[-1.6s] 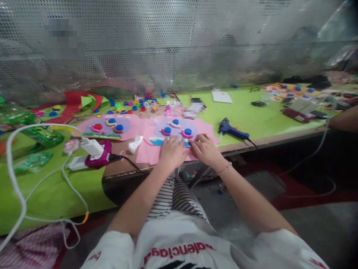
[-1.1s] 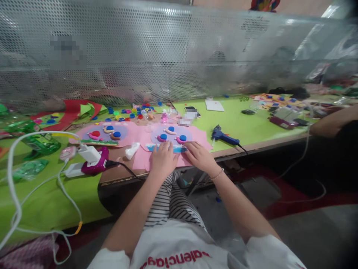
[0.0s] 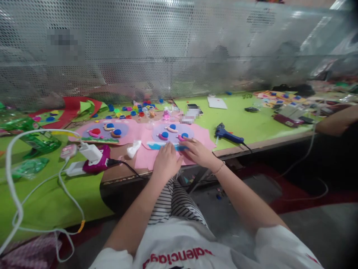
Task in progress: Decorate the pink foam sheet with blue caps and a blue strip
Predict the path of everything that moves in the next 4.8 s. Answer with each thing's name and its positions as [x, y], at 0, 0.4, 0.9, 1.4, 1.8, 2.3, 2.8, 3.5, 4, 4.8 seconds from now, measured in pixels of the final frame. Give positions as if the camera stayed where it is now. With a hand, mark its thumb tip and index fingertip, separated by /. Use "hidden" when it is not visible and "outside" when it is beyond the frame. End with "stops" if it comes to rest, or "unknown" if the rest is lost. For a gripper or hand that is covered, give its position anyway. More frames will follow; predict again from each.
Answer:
left hand: [181, 156]/[174, 144] [181, 156]/[179, 152] stops
right hand: [185, 149]/[179, 143] [183, 153]/[175, 146] [185, 151]/[177, 145] [178, 150]/[170, 142] [180, 152]/[172, 145] [185, 151]/[176, 145] [182, 149]/[172, 144] [182, 150]/[173, 145] [178, 147]/[169, 143] [176, 147]/[167, 145]

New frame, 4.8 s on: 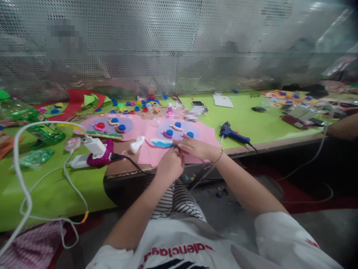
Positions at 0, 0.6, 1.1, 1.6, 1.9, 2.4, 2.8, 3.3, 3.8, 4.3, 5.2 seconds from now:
left hand: [182, 156]/[182, 150] [188, 151]/[187, 140] [190, 150]/[188, 139] [187, 152]/[186, 147] [185, 153]/[185, 145] [185, 155]/[184, 149] [187, 159]/[184, 149] [186, 161]/[183, 151] [187, 160]/[184, 149] [187, 160]/[184, 151] [187, 161]/[182, 152]
right hand: [180, 144]/[171, 142] [196, 143]/[187, 139] [198, 143]/[190, 144] [195, 141]/[187, 142] [192, 142]/[185, 142] [192, 145]/[185, 141] [190, 150]/[183, 144] [183, 149]/[176, 142] [190, 150]/[182, 140] [187, 151]/[178, 144] [184, 149]/[177, 143]

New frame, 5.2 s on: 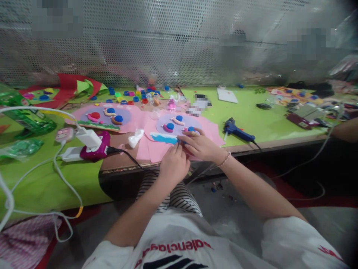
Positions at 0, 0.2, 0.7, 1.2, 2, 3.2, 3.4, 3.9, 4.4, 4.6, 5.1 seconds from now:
left hand: [188, 157]/[183, 148] [188, 157]/[184, 147] [188, 157]/[184, 147] [188, 156]/[184, 147] [188, 156]/[184, 147] [189, 157]/[186, 145] [192, 156]/[188, 144] [201, 160]/[192, 142] [201, 162]/[191, 143] [202, 163]/[192, 143] [196, 161]/[190, 144]
right hand: [186, 145]/[178, 138] [190, 143]/[180, 137] [187, 146]/[179, 140] [187, 143]/[179, 139] [183, 142]/[176, 140] [201, 147]/[192, 141] [199, 148]/[192, 141] [195, 147]/[191, 142] [199, 149]/[192, 141] [197, 150]/[191, 142] [198, 146]/[190, 138]

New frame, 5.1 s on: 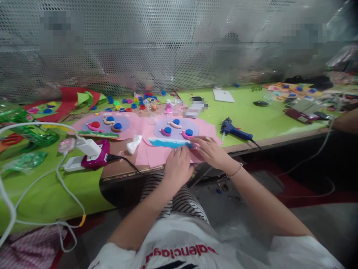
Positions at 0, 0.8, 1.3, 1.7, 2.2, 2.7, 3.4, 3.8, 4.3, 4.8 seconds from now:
right hand: [196, 148]/[187, 141] [198, 150]/[190, 143] [195, 148]/[186, 141] [194, 150]/[187, 145] [197, 148]/[189, 144] [196, 144]/[185, 137] [192, 146]/[186, 142] [189, 145]/[180, 139] [186, 151]/[179, 144] [182, 148]/[175, 142]

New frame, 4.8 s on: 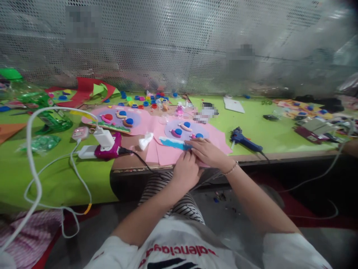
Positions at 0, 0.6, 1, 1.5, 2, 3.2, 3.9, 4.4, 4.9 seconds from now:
crumpled white tissue: [145, 140] [145, 140] [153, 141] [181, 171] [189, 200] [140, 140] [138, 144] stops
left hand: [202, 169]/[196, 154] [190, 161]/[192, 157] [151, 144]/[153, 139] [180, 171]/[181, 169] [199, 211]/[182, 206] [148, 150]/[136, 136] [189, 160]/[182, 142] stops
right hand: [192, 150]/[185, 143] [191, 153]/[185, 145] [193, 153]/[187, 148] [194, 169]/[190, 174] [199, 201]/[184, 195] [193, 137]/[190, 139] [188, 141]/[183, 141] [191, 148]/[182, 142] [193, 150]/[188, 143]

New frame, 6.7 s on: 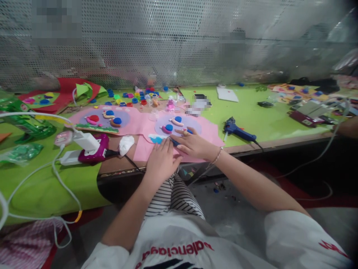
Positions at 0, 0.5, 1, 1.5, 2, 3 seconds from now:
left hand: [180, 156]/[172, 141] [181, 156]/[172, 141] [177, 156]/[169, 141] [171, 203]/[175, 192] [162, 194]/[159, 178] unknown
right hand: [177, 147]/[169, 136] [180, 145]/[171, 138] [177, 149]/[168, 138] [176, 151]/[169, 133] [182, 158]/[171, 145] [161, 204]/[159, 207]

